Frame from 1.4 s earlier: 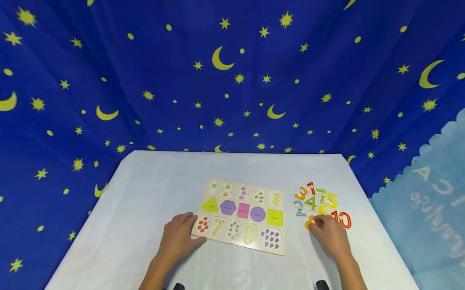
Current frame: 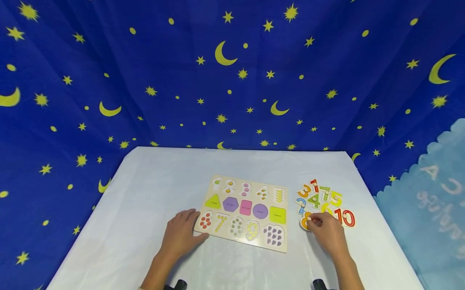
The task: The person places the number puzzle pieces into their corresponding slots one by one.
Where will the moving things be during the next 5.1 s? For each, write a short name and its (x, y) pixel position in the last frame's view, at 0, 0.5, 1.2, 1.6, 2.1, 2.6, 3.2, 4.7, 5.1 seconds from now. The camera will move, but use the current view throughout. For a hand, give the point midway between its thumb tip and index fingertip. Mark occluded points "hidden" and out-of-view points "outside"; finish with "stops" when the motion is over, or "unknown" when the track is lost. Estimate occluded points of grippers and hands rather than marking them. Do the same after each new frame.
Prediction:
orange number 8 puzzle piece: (307, 221) (301, 221) (286, 221) (280, 221) (273, 221) (270, 222) (260, 222) (241, 224) (237, 228)
right hand: (308, 221) (302, 220) (287, 221) (280, 221) (273, 222) (268, 223) (260, 223) (242, 224) (237, 227)

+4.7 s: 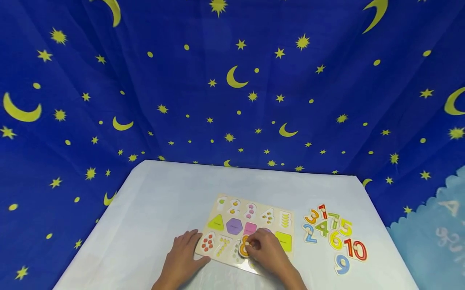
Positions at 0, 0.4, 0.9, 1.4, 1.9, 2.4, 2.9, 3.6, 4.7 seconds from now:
right hand: (245, 247) (240, 250) (237, 252) (239, 251) (239, 250) (254, 245) (267, 245) (283, 244) (310, 250)

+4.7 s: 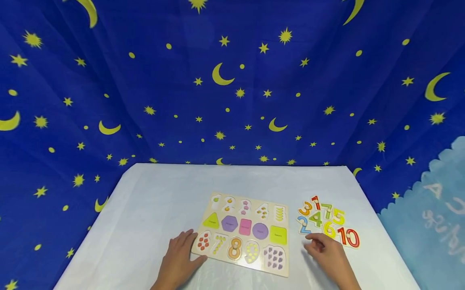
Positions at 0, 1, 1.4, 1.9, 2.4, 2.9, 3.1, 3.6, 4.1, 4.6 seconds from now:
blue number 9 puzzle piece: hidden (336, 252) (336, 252) (335, 252) (333, 252) (325, 250) (320, 249) (307, 249) (298, 248) (294, 249)
right hand: (304, 242) (338, 251) (336, 254) (336, 252) (336, 252) (326, 250) (322, 248) (307, 247) (300, 247) (294, 248)

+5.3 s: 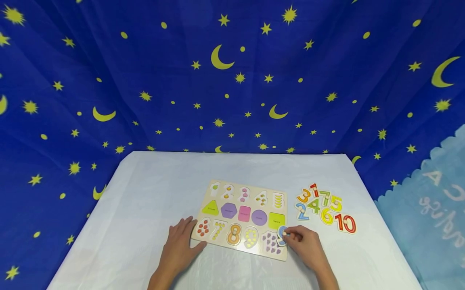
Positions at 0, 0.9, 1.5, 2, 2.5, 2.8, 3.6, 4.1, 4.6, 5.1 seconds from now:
blue number 9 puzzle piece: (283, 235) (269, 235) (256, 236) (250, 237) stops
right hand: (283, 236) (268, 235) (256, 236) (250, 237) (253, 234) (266, 227) (299, 212) stops

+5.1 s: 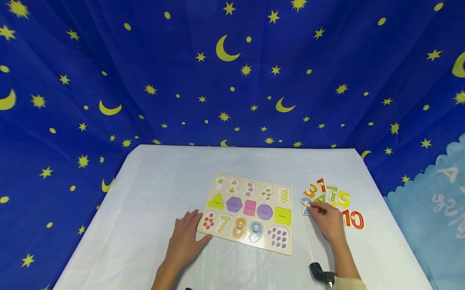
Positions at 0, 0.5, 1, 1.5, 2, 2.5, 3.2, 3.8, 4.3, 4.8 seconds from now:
blue number 2 puzzle piece: (306, 205) (302, 203) (287, 198) (273, 193) (262, 189) (251, 188) (237, 187) (232, 186) stops
right hand: (308, 206) (303, 203) (289, 199) (275, 193) (264, 190) (251, 187) (238, 186) (233, 186) (235, 187) (248, 188)

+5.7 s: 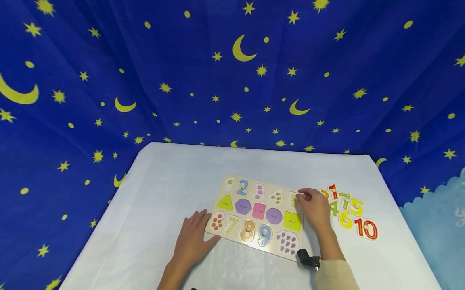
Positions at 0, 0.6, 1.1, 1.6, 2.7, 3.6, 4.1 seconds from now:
orange number 3 puzzle piece: (324, 194) (322, 196) (321, 197) (321, 197) (310, 195) (288, 192) (276, 192)
right hand: (297, 193) (315, 195) (325, 197) (324, 197) (314, 194) (289, 191) (277, 191)

